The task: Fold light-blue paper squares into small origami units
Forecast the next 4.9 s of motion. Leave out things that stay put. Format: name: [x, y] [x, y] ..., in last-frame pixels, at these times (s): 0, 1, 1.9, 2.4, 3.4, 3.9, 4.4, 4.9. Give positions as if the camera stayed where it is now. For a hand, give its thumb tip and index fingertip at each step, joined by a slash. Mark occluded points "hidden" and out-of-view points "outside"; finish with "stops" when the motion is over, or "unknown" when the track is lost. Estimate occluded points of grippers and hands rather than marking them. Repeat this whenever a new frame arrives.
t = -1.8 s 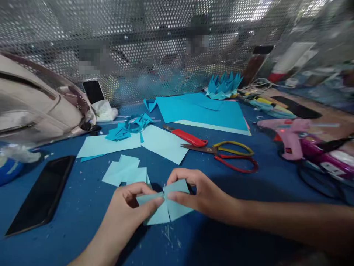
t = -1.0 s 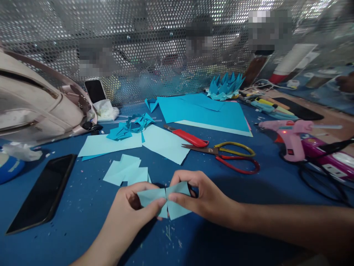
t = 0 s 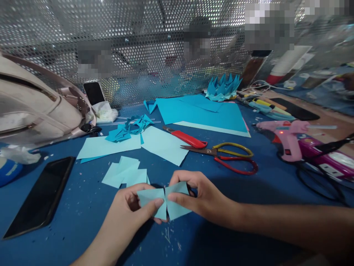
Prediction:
small light-blue paper piece: [166, 202] [163, 197] [115, 161] stops
large light-blue paper sheet: [164, 144] [164, 144] [164, 144] [169, 143] [190, 173] [187, 197] [177, 205] [181, 206]
left hand: [170, 198]/[165, 201] [156, 191]/[163, 189] [136, 163]/[145, 155] [173, 162]/[172, 155] [148, 201]/[168, 187] [140, 170]/[146, 148] [136, 198]/[152, 187] [145, 213]/[164, 194]
right hand: [166, 199]/[174, 197] [163, 204]/[167, 179] [197, 157]/[193, 152] [195, 147]/[190, 146] [190, 157]/[179, 142] [186, 178]/[176, 176] [185, 191]/[180, 185] [200, 182]/[180, 185]

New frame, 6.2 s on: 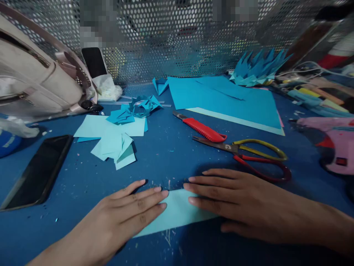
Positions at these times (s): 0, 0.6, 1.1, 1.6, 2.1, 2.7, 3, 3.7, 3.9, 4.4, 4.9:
large light-blue paper sheet: [176, 210] [177, 209] [178, 209] [177, 208] [181, 209] [186, 209] [186, 210] [182, 208] [184, 205] [190, 203] [181, 206]
right hand: [217, 224]/[189, 201] [217, 223]/[190, 202] [218, 224]/[190, 201] [220, 226]/[191, 202] [218, 225]/[191, 204] [219, 216]/[197, 210] [220, 216]/[195, 207] [217, 214]/[190, 205] [218, 217]/[195, 203] [254, 207]/[230, 187] [197, 219]/[175, 195]

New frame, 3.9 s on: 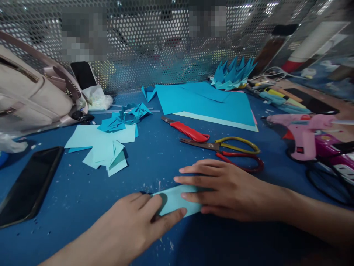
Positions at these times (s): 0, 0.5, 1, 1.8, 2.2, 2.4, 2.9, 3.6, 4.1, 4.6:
large light-blue paper sheet: [173, 202] [179, 200] [170, 203] [175, 208] [168, 204] [172, 202] [177, 211] [164, 209] [160, 192] [169, 232]
left hand: [156, 224]/[185, 210] [149, 220]/[184, 209] [151, 224]/[184, 212] [159, 230]/[181, 208] [158, 236]/[180, 210] [157, 234]/[181, 209] [148, 232]/[173, 207] [140, 208]/[149, 196] [129, 183]/[131, 185] outside/[144, 245]
right hand: [201, 208]/[182, 198] [231, 195]/[212, 181] [183, 212]/[164, 194] [134, 207]/[114, 206] [178, 201]/[156, 191] [209, 193]/[180, 185] [213, 188]/[208, 176] [184, 197]/[178, 187] [186, 170]/[180, 163] [206, 224]/[201, 218]

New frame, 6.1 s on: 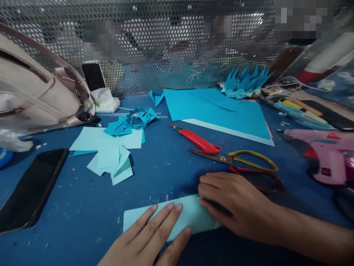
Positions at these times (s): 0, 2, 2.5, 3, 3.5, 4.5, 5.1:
large light-blue paper sheet: [179, 216] [186, 215] [182, 217] [178, 221] [188, 221] [214, 214] [191, 222]
right hand: [202, 197]/[205, 204] [205, 190]/[208, 192] [204, 190]/[208, 190] [207, 192]/[211, 194] [206, 192]/[208, 192] [207, 194]/[210, 193] [213, 200]/[216, 199]

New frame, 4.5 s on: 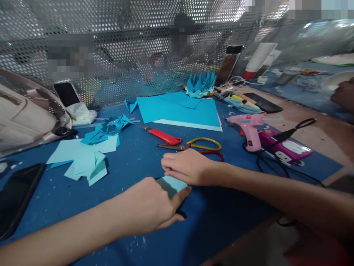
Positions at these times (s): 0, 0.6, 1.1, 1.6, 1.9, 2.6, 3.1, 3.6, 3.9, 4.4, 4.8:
large light-blue paper sheet: [171, 186] [152, 195] [140, 205] [139, 238] [134, 254] [133, 249] [137, 228] [135, 220] stops
left hand: [182, 219]/[187, 190] [144, 232]/[158, 206] outside/[98, 247] [89, 213]/[109, 223] [104, 218]/[117, 205] [123, 179]/[120, 186] [130, 184]/[126, 193] [130, 184]/[129, 191] [129, 185]/[131, 188] [130, 185]/[131, 189] [132, 185]/[129, 192]
right hand: [166, 173]/[170, 173] [169, 176]/[172, 175] [165, 187]/[173, 180] outside outside [126, 188]/[130, 186] [129, 188]/[138, 190] [131, 185]/[138, 191] [132, 185]/[139, 190] [134, 186]/[140, 191] [133, 183]/[138, 190]

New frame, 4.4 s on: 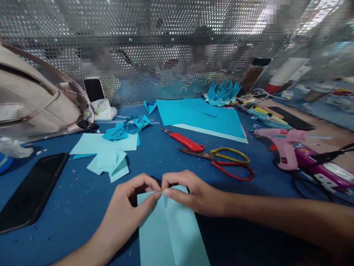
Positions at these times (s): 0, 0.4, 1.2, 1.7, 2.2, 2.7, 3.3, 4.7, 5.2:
large light-blue paper sheet: [170, 231] [170, 230] [166, 226] [161, 220] [165, 217] [166, 214] [167, 211] [166, 204] [150, 170]
left hand: [159, 190]/[160, 194] [161, 190]/[157, 198] [158, 187]/[149, 198] [155, 183]/[148, 188] [150, 177]/[143, 186] [152, 177]/[150, 176] [154, 181]/[152, 181] [155, 183]/[155, 181] [132, 163]/[125, 174]
right hand: [164, 192]/[171, 198] [164, 189]/[169, 196] [161, 188]/[168, 190] [161, 186]/[169, 182] [162, 183]/[166, 176] [164, 176]/[169, 175] [163, 176]/[171, 174] [166, 171]/[161, 162] [166, 188]/[163, 172]

